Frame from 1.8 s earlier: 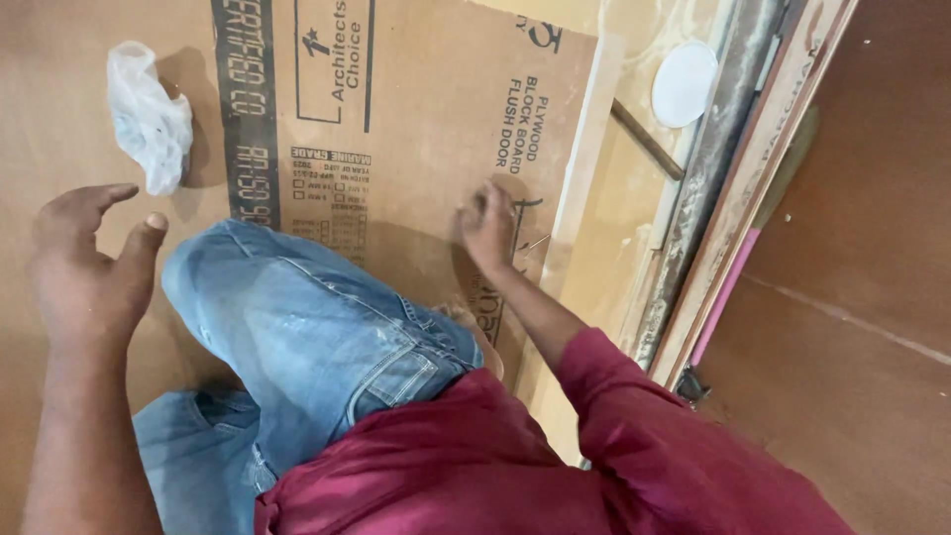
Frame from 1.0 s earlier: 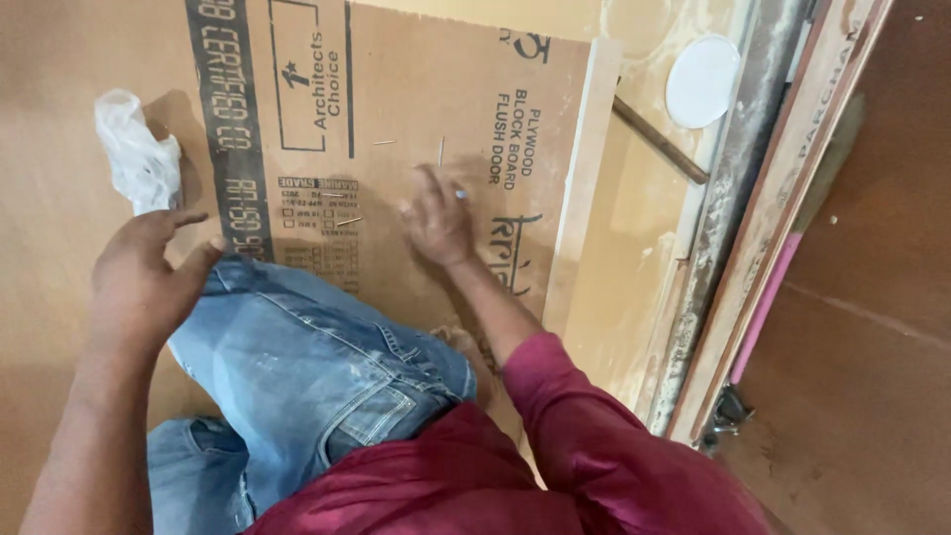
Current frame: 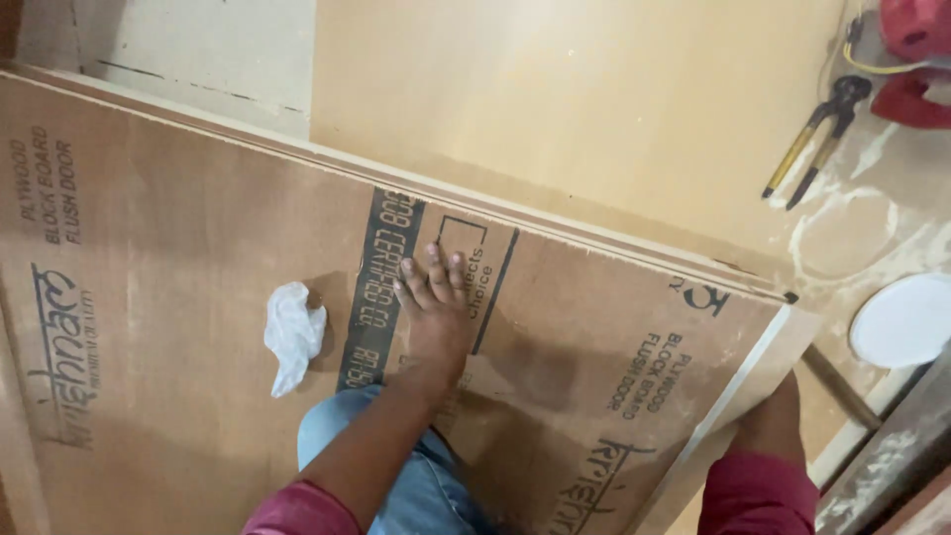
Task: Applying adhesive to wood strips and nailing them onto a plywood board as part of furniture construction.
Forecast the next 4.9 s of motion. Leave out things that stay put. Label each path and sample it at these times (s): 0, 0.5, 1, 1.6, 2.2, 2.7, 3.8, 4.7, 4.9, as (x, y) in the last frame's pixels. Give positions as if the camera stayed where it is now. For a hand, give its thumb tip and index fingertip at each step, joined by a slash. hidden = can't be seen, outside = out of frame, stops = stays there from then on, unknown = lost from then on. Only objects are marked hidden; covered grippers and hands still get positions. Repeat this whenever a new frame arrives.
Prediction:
wooden-handled hammer: (814, 361) (888, 353) outside (212, 325) (255, 348) (255, 358) outside (3, 534) outside
small white plastic bag of nails: (293, 336) (293, 336) (253, 314) (266, 329) (293, 311) (269, 344) (253, 362) stops
handful of steel nails: hidden hidden hidden hidden hidden (154, 395) (100, 527) stops
left hand: (448, 294)/(453, 248) (440, 306)/(440, 241) (228, 400)/(231, 389) (219, 393)/(222, 376) (266, 328)/(270, 320) (165, 391)/(170, 376) outside outside outside
right hand: (778, 323)/(783, 326) (866, 341)/(886, 362) outside (215, 362)/(224, 339) (234, 376)/(243, 351) (236, 377)/(249, 358) (86, 530)/(65, 507) (35, 533)/(22, 508) outside

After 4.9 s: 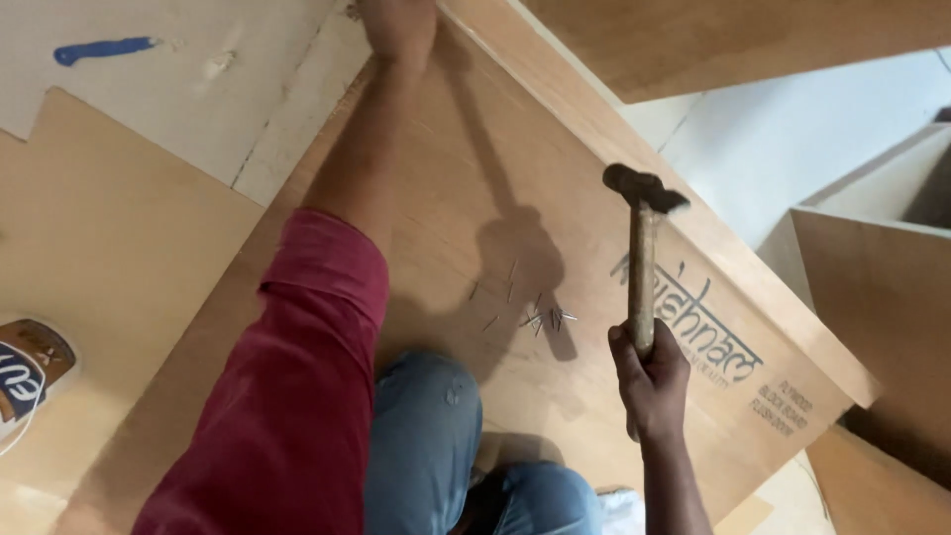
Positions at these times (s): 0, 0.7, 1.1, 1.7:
wooden-handled hammer: (640, 290) (544, 87) (532, 49) (525, 68)
right hand: (617, 336)/(620, 342) (553, 139)/(573, 79) (546, 113)/(560, 49) (542, 134)/(557, 68)

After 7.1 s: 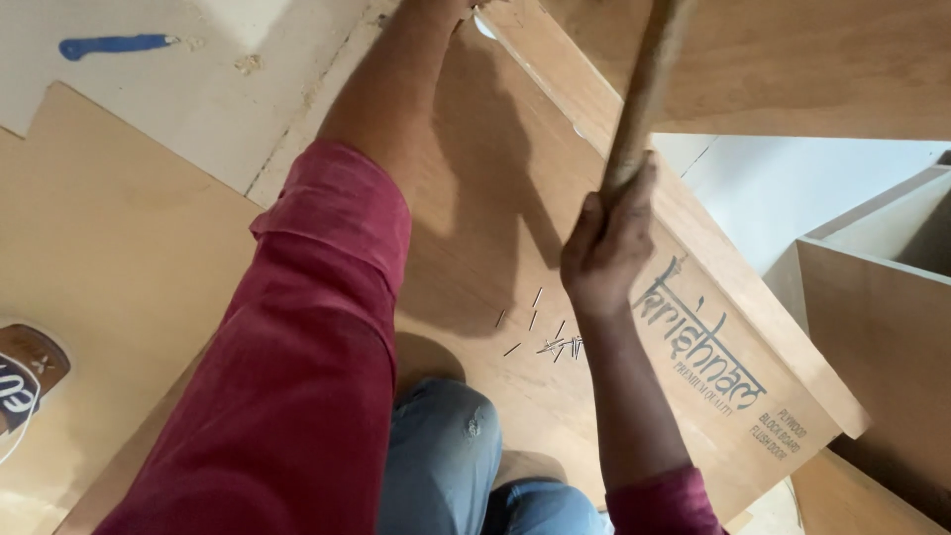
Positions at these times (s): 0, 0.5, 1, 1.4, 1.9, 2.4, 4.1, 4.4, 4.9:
wooden-handled hammer: (639, 104) (588, 167) (643, 389) (656, 396) (655, 392) (698, 356) (747, 324) (733, 292) (777, 274)
steel nail: hidden hidden hidden hidden (620, 206) (653, 146) (648, 155) stops
right hand: (593, 193)/(630, 153) (589, 229)/(612, 181) (628, 404)/(631, 417) (643, 406)/(646, 408) (644, 412)/(643, 418) (678, 382)/(677, 379) (724, 390)/(766, 354) (711, 356)/(754, 317) (739, 355)/(806, 342)

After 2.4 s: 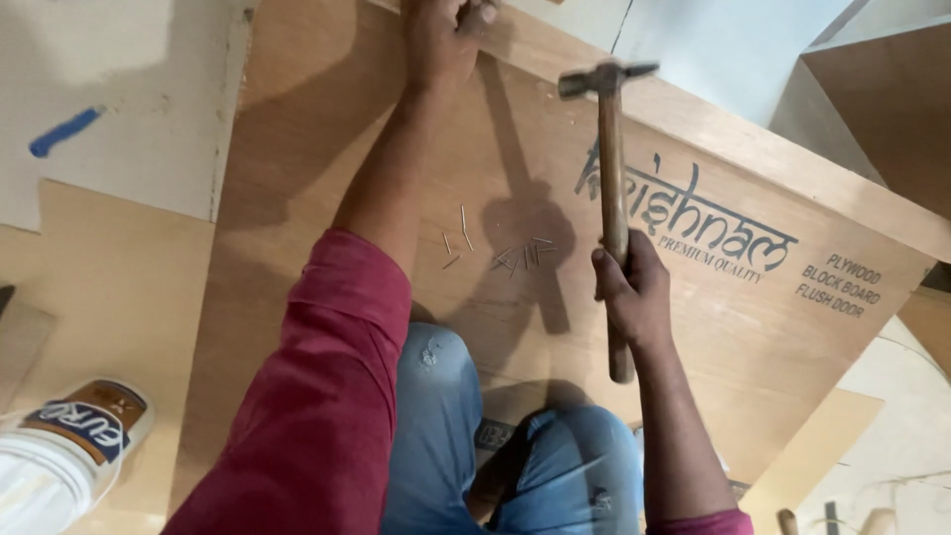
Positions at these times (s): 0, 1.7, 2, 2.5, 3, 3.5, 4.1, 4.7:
wooden-handled hammer: (614, 215) (607, 153) (566, 122) (530, 71) (641, 82) (544, 111) (623, 125) (608, 162)
left hand: (490, 1)/(481, 5) (468, 65)/outside (470, 59)/outside (471, 61)/outside (466, 65)/outside (464, 56)/(472, 0) (471, 57)/outside unknown
right hand: (599, 250)/(604, 248) (614, 234)/(633, 176) (577, 201)/(595, 139) (555, 179)/(574, 128) (610, 187)/(594, 161) (564, 182)/(571, 124) (583, 210)/(623, 167) (608, 227)/(631, 177)

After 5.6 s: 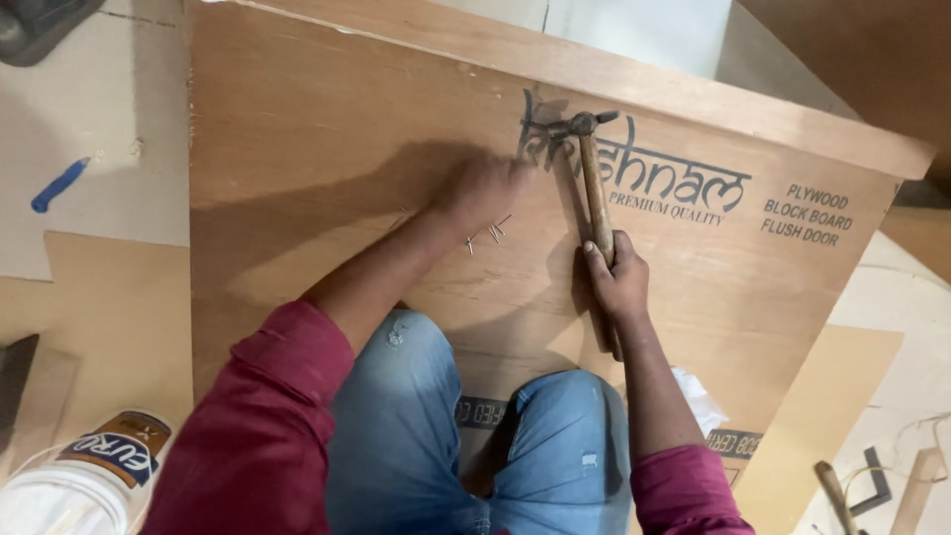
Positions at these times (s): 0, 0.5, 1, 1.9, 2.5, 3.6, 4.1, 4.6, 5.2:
wooden-handled hammer: (599, 220) (602, 221) (616, 199) (599, 178) (615, 197) (796, 241) (579, 183) (601, 158) (602, 176)
steel nail: hidden (554, 38) (560, 56) (557, 63) (554, 64) (554, 64) hidden hidden hidden
left hand: (516, 180)/(514, 178) (552, 35)/(562, 25) (565, 49)/(564, 47) (557, 58)/(560, 56) (554, 97)/(549, 36) (553, 96)/(547, 40) (550, 97)/(549, 40) (555, 95)/(553, 42) (557, 85)/(554, 35)
right hand: (589, 245)/(601, 246) (596, 257)/(604, 245) (601, 237)/(599, 225) (592, 207)/(590, 223) (602, 230)/(597, 244) (636, 247)/(625, 244) (582, 220)/(589, 228) (588, 214)/(602, 223) (587, 220)/(608, 226)

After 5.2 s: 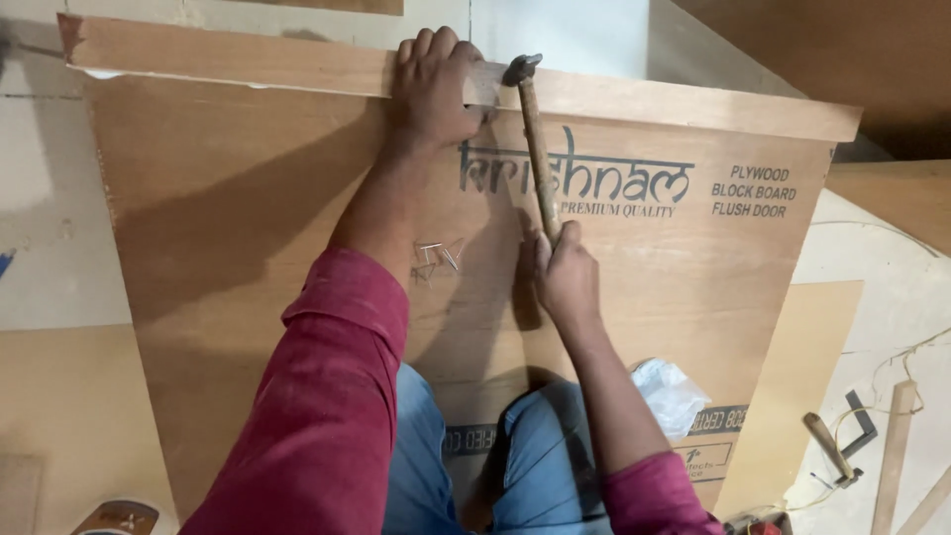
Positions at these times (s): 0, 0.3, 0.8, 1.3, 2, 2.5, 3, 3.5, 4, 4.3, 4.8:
wooden-handled hammer: (545, 190) (560, 191) (560, 190) (660, 201) (699, 201) (690, 196) (714, 227) (721, 200) (771, 219) (683, 203) (788, 229)
left hand: (485, 105)/(472, 57) (470, 141)/(473, 103) (456, 239)/(453, 236) (642, 100)/(651, 86) (655, 87)/(654, 97) (651, 95)/(649, 99) (644, 123)/(636, 77) (646, 132)/(616, 77) stops
right hand: (538, 237)/(559, 238) (553, 226)/(572, 229) (555, 227)/(574, 233) (640, 243)/(636, 251) (686, 244)/(679, 246) (685, 244)/(684, 256) (697, 263)/(685, 282) (704, 250)/(688, 265) (709, 266)/(695, 266) (669, 248)/(663, 261) (695, 266)/(685, 266)

